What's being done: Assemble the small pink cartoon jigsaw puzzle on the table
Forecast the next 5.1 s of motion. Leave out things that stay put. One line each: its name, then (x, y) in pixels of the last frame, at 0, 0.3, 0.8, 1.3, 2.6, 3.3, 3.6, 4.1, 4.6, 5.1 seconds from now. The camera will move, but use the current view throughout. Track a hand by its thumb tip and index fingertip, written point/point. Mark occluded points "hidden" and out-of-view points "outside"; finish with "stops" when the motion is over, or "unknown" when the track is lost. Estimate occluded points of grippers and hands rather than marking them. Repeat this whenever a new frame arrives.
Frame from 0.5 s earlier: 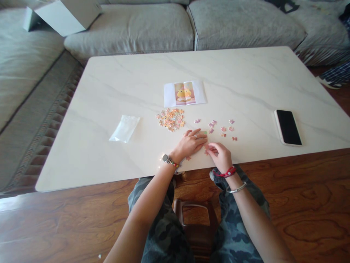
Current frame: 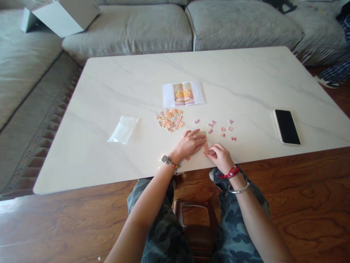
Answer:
pink jigsaw piece: (206, 153) (228, 144) (227, 145) (227, 145) (211, 148) (206, 147) stops
right hand: (206, 154)/(207, 153) (227, 145)/(231, 145) (205, 149)/(207, 148) (206, 149)/(207, 149) (212, 150)/(213, 149) (207, 149)/(208, 149) (207, 148)/(208, 149) (206, 148)/(208, 149) stops

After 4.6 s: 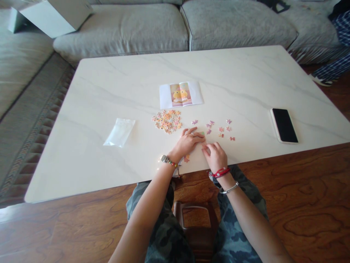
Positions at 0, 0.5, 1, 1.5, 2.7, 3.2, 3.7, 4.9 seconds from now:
pink jigsaw piece: (205, 148) (206, 147) (214, 149) (211, 150) (206, 148) stops
left hand: (200, 141)/(206, 141) (200, 142)/(205, 141) (200, 141)/(206, 142) (200, 142)/(206, 141) (200, 141)/(205, 141) (196, 141)/(205, 141) (198, 139)/(205, 140) (173, 131)/(180, 130)
right hand: (205, 149)/(205, 148) (207, 149)/(205, 148) (224, 146)/(220, 145) (212, 152)/(212, 150) (207, 150)/(203, 149) (223, 140)/(219, 136) (234, 127)/(230, 126) (227, 129)/(223, 128)

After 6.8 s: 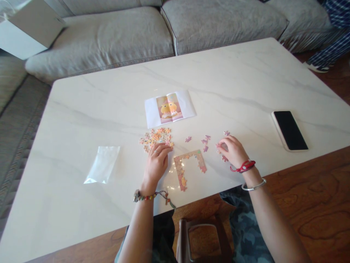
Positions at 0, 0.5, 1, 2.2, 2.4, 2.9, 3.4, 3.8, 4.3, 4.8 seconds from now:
left hand: (166, 154)/(173, 151) (166, 154)/(173, 151) (168, 154)/(174, 151) (173, 152)/(180, 150) (174, 152)/(181, 149) (171, 152)/(178, 149) (169, 153)/(176, 150) (165, 152)/(172, 150) (157, 154)/(164, 150) (150, 152)/(157, 148)
right hand: (218, 146)/(220, 148) (230, 141)/(225, 141) (226, 150)/(223, 149) (228, 150)/(228, 150) (230, 144)/(229, 143) (236, 141)/(234, 143) (230, 143)/(229, 145) (229, 144)/(229, 145) (225, 145)/(224, 144) (189, 145)/(185, 143)

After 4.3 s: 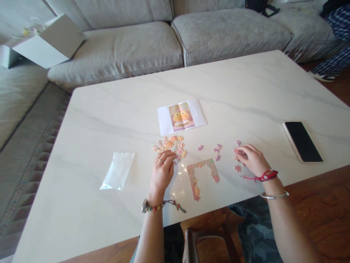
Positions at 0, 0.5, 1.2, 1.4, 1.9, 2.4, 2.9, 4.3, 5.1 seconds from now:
left hand: (171, 162)/(179, 158) (165, 160)/(172, 156) (167, 159)/(174, 156) (173, 156)/(176, 151) (181, 154)/(181, 153) (205, 163)/(209, 159) (216, 161)/(214, 157) (190, 165)/(192, 162) (189, 163)/(189, 156)
right hand: (237, 154)/(236, 153) (203, 153)/(200, 151) (234, 144)/(231, 143) (240, 147)/(236, 146) (237, 149)/(232, 150) (237, 148)/(233, 149) (238, 153)/(234, 153) (240, 151)/(237, 150) (237, 155)/(236, 155)

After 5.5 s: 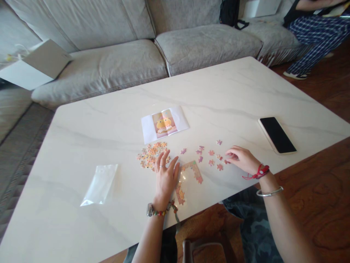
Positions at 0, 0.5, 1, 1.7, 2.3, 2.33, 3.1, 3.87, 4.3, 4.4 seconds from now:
dark pink jigsaw piece: (227, 161) (228, 159) (229, 168) (230, 171) (204, 183) stops
left hand: (177, 165)/(179, 159) (183, 162)/(186, 158) (181, 171)/(184, 167) (189, 187)/(192, 183) (190, 188)/(193, 184) (190, 188)/(194, 184) (198, 192)/(201, 187) (200, 188)/(201, 186) (200, 185)/(199, 184) (200, 185)/(199, 184)
right hand: (227, 159)/(226, 158) (231, 162)/(230, 164) (231, 172)/(229, 170) (234, 172)/(230, 169) (207, 185)/(207, 185) (206, 185)/(206, 185) (204, 187)/(203, 187) (205, 186)/(203, 187) (205, 185)/(201, 183) (204, 184)/(201, 183)

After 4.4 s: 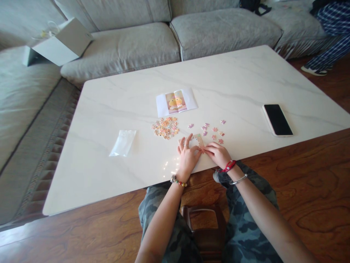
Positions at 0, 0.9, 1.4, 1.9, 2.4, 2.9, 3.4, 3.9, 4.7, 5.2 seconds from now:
left hand: (201, 151)/(201, 151) (201, 150)/(200, 150) (185, 148)/(188, 146) (179, 148)/(181, 146) (198, 150)/(204, 145) (203, 148)/(206, 146) stops
right hand: (205, 151)/(202, 151) (206, 149)/(207, 148) (218, 140)/(218, 140) (217, 147)/(216, 147) (207, 150)/(206, 152) (206, 151)/(206, 153) (206, 152)/(207, 153) (207, 150)/(206, 153) (204, 151)/(203, 153) (225, 140)/(221, 140)

